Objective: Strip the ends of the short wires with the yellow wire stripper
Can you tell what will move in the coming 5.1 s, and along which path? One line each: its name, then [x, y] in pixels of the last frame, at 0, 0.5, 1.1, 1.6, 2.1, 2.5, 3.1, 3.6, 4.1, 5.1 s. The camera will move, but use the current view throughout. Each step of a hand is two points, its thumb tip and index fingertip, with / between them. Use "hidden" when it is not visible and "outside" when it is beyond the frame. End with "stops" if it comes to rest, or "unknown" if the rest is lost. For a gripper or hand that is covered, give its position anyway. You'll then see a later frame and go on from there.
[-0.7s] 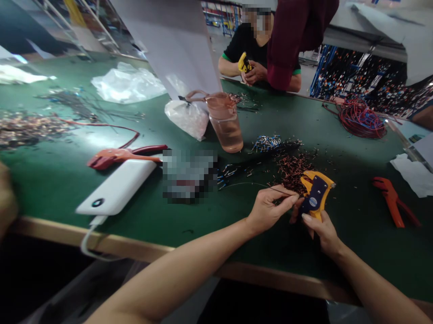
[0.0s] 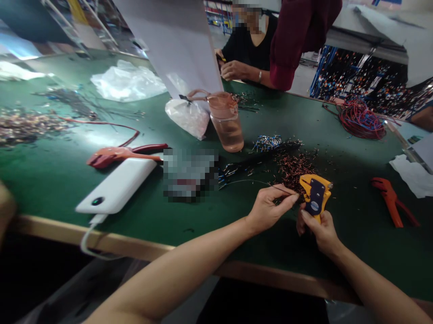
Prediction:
yellow and blue wire stripper: [316, 198] [324, 192] [311, 197] [311, 202] [313, 199] [316, 196] [314, 196] [315, 196] [313, 198] [309, 201]
short thin black wire: [265, 184] [266, 183] [263, 170] [264, 171] [265, 172] [265, 172] [265, 182] [268, 186] [269, 187] [266, 169]
left hand: [296, 197]/[301, 200] [295, 194]/[298, 199] [284, 175]/[282, 182] [284, 176]/[282, 185] [285, 176]/[283, 185] [286, 176]/[283, 182] [295, 192]/[299, 195] [298, 197]/[303, 201] [300, 200]/[304, 204] [286, 176]/[282, 186]
right hand: [301, 212]/[299, 213] [310, 205]/[304, 203] [306, 219]/[294, 210] [303, 226]/[294, 221] [303, 220]/[301, 226] [307, 214]/[299, 206] [304, 214]/[296, 207] [300, 214]/[296, 212] [299, 213]/[299, 222] [304, 223]/[292, 215]

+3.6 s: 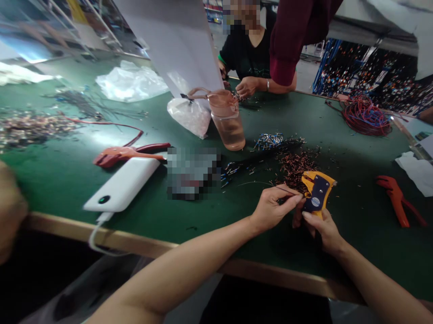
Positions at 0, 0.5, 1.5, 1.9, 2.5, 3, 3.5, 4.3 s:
yellow and blue wire stripper: [317, 195] [316, 197] [311, 200] [312, 203] [314, 201] [317, 195] [316, 197] [316, 201]
short thin black wire: [270, 184] [270, 185] [267, 167] [269, 168] [269, 171] [268, 172] [272, 185] [276, 193]
left hand: [300, 196]/[305, 200] [302, 199]/[306, 203] [288, 175]/[284, 185] [290, 178]/[286, 188] [291, 179]/[285, 189] [292, 181]/[290, 185] [300, 194]/[303, 196] [303, 203]/[308, 208]
right hand: [302, 213]/[298, 211] [301, 212]/[301, 221] [306, 222]/[294, 214] [302, 226]/[294, 220] [300, 220]/[299, 223] [307, 214]/[298, 205] [304, 215]/[296, 214] [302, 213]/[302, 231]

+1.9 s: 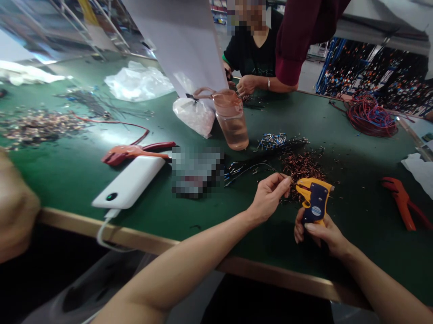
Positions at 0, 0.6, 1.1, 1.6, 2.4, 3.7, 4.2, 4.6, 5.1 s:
yellow and blue wire stripper: [316, 203] [317, 202] [321, 196] [320, 198] [320, 201] [329, 193] [315, 199] [326, 197] [328, 187]
short thin black wire: [273, 168] [273, 171] [271, 172] [276, 185] [280, 193] [266, 180] [261, 166] [263, 170] [266, 169]
left hand: [294, 178]/[289, 188] [295, 179]/[289, 190] [296, 181]/[294, 185] [304, 195]/[307, 197] [307, 204]/[312, 209] [299, 185]/[295, 190] [283, 167]/[279, 173] [288, 173]/[283, 174] [284, 168]/[284, 174]
right hand: [305, 227]/[298, 220] [304, 221]/[303, 224] [311, 215]/[302, 206] [307, 216]/[299, 215] [306, 214]/[306, 232] [315, 206]/[306, 200] [308, 217]/[295, 206] [313, 211]/[308, 205] [317, 199]/[305, 199]

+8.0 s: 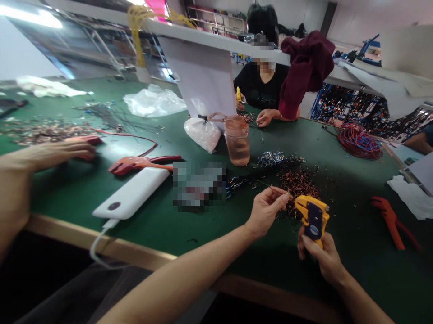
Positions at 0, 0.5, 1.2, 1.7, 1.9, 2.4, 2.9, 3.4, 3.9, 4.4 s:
yellow and blue wire stripper: [314, 221] [316, 214] [317, 215] [325, 211] [318, 215] [314, 221] [317, 221] [326, 213] [316, 214] [315, 217]
short thin black wire: [269, 186] [272, 200] [269, 208] [268, 194] [266, 190] [271, 191] [271, 190] [268, 186] [268, 201] [266, 216]
left hand: [292, 195]/[288, 196] [299, 210]/[299, 210] [304, 217]/[305, 219] [293, 199]/[290, 199] [290, 193]/[285, 193] [295, 199]/[289, 199] [293, 197]/[287, 198] [292, 194]/[286, 195] [300, 210]/[300, 212] [305, 221]/[304, 222]
right hand: [302, 237]/[298, 239] [303, 230]/[296, 234] [304, 229]/[304, 246] [315, 224]/[304, 220] [310, 232]/[299, 224] [305, 242]/[294, 237] [306, 242]/[300, 242] [314, 227]/[306, 222] [301, 232]/[296, 231] [301, 232]/[298, 244]

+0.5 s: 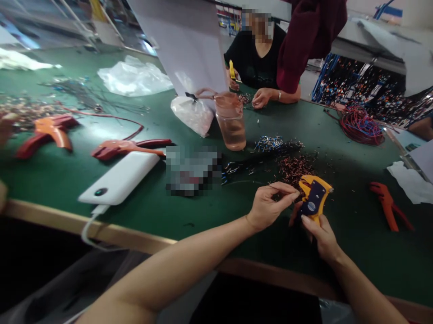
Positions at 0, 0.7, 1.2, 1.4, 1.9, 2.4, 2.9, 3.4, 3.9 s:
yellow and blue wire stripper: [314, 200] [315, 201] [323, 197] [316, 200] [311, 206] [314, 207] [324, 199] [314, 200] [313, 203]
short thin black wire: [269, 185] [265, 194] [265, 179] [263, 175] [267, 176] [267, 176] [265, 172] [265, 187] [263, 202]
left hand: [297, 196]/[297, 196] [302, 203]/[303, 205] [291, 185]/[288, 184] [288, 179]/[283, 179] [293, 185]/[286, 185] [291, 183]/[284, 184] [290, 180]/[284, 181] [298, 196]/[298, 198] [302, 206]/[302, 208]
right hand: [300, 216]/[293, 219] [301, 214]/[301, 230] [313, 209]/[301, 205] [308, 217]/[296, 210] [302, 227]/[291, 222] [303, 227]/[297, 226] [312, 213]/[304, 208] [299, 217]/[293, 216] [298, 217]/[294, 229]

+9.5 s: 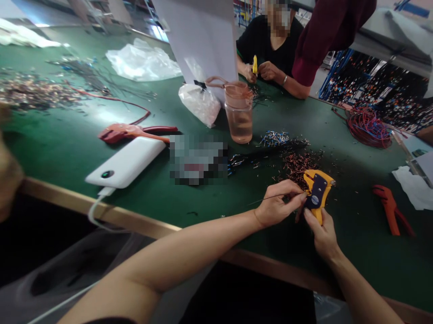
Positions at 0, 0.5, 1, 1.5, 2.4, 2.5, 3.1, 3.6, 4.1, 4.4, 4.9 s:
short thin black wire: [275, 196] [273, 198] [259, 182] [257, 174] [258, 174] [257, 174] [263, 176] [270, 189] [272, 193] [272, 193] [257, 175]
left hand: [305, 196]/[305, 200] [306, 197]/[306, 202] [300, 180]/[294, 183] [296, 173]/[290, 179] [299, 177]/[292, 184] [299, 177]/[292, 184] [299, 178]/[292, 183] [305, 191]/[302, 196] [306, 197]/[305, 202] [306, 197]/[304, 202] [298, 176]/[291, 180]
right hand: [303, 208]/[301, 211] [305, 207]/[306, 220] [311, 208]/[305, 203] [306, 220]/[296, 211] [304, 217]/[300, 219] [304, 218]/[299, 218] [306, 213]/[301, 206] [302, 213]/[297, 211] [303, 210]/[300, 217] [303, 211]/[303, 221] [309, 212]/[301, 209]

